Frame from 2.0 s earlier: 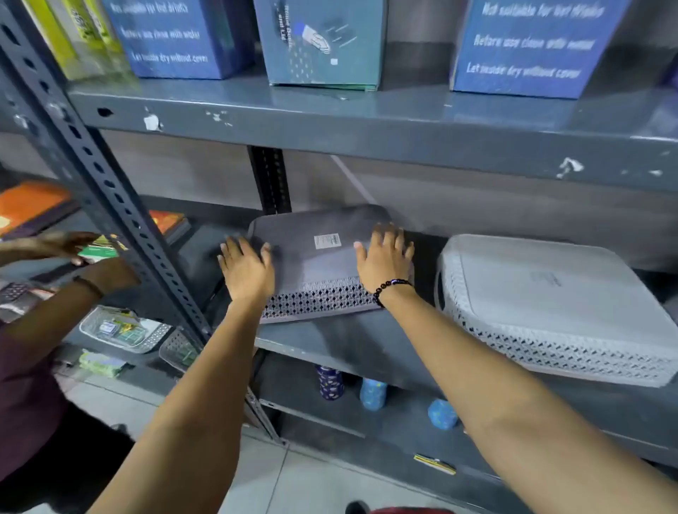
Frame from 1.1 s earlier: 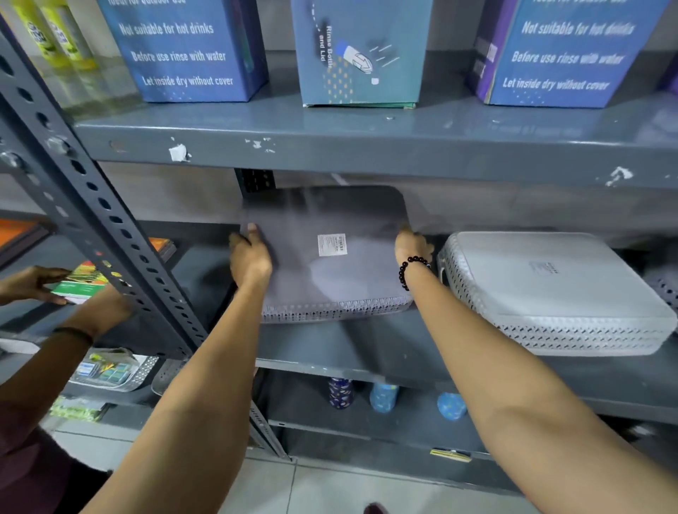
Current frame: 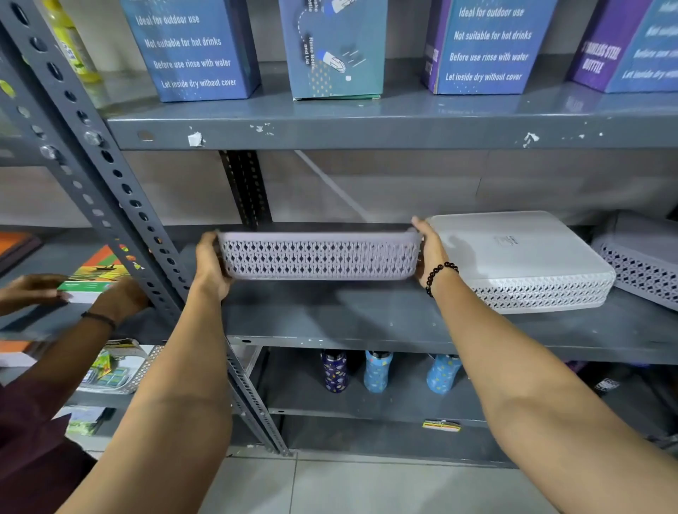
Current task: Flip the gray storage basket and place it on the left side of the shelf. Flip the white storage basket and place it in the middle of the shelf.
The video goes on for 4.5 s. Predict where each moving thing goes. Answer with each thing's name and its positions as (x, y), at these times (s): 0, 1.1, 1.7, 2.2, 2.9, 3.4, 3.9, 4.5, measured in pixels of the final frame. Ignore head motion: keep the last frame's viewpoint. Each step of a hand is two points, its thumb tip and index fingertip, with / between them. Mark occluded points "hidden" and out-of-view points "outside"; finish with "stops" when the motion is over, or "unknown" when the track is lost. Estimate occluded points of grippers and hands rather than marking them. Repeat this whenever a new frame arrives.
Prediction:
large gray perforated basket: (320, 254) (324, 277) (315, 277) stops
white perforated basket: (516, 261) (516, 261) (516, 261) (506, 263) (514, 256) (508, 252) (510, 277) (518, 280)
left hand: (218, 232)/(241, 240) (243, 283)/(231, 274) (404, 249)/(388, 228) (454, 225)/(424, 228) (448, 208)/(429, 223) (413, 212)/(401, 236) (423, 271)/(415, 270) (448, 266)/(438, 261)
right hand: (407, 221)/(401, 234) (403, 271)/(415, 249) (470, 262)/(478, 236) (560, 244)/(571, 230) (585, 217)/(583, 234) (632, 219)/(603, 241) (616, 271)/(613, 275) (613, 270)/(614, 267)

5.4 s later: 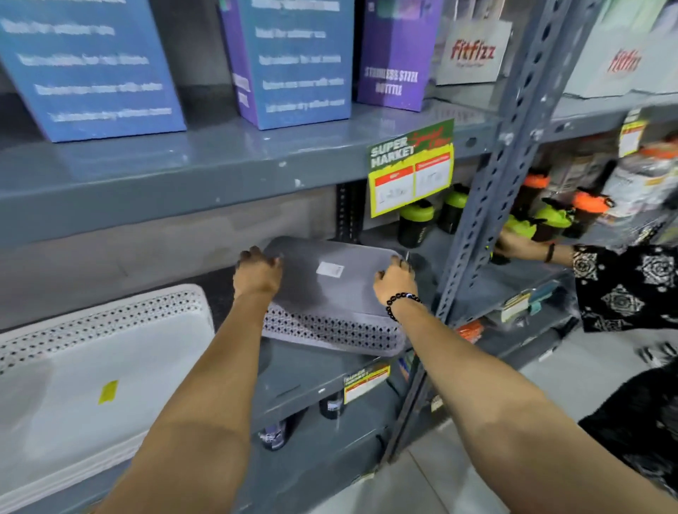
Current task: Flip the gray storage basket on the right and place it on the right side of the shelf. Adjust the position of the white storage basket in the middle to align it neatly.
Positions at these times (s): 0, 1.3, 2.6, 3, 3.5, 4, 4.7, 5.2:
white perforated basket: (95, 392) (95, 392) (95, 392) (95, 392) (78, 399) (75, 399) (80, 395) (83, 396)
smaller gray perforated basket: (331, 294) (306, 283) (313, 309) (321, 306) stops
left hand: (277, 256)/(257, 258) (200, 278)/(212, 301) (235, 321)/(212, 310) (153, 326)/(135, 324) outside outside outside outside
right hand: (381, 273)/(396, 257) (401, 251)/(393, 260) (383, 294)/(406, 275) (300, 293)/(302, 274) (206, 332)/(213, 306) (219, 336)/(215, 306) (217, 344)/(219, 300) (213, 335)/(214, 298)

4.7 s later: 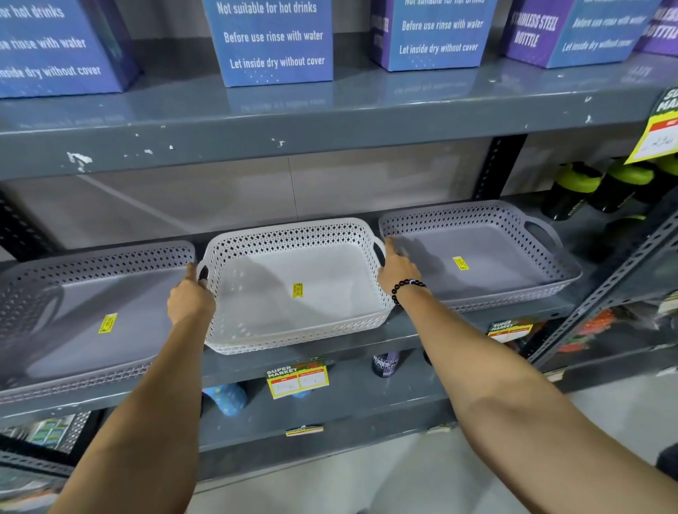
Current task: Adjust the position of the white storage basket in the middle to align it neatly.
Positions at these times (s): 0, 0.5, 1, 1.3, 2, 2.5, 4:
left hand: (198, 282)/(194, 264) (203, 278)/(197, 262) (197, 292)/(195, 260) (199, 291)/(198, 262) (200, 292)/(199, 264) (201, 291)/(199, 264) (199, 299)/(197, 261)

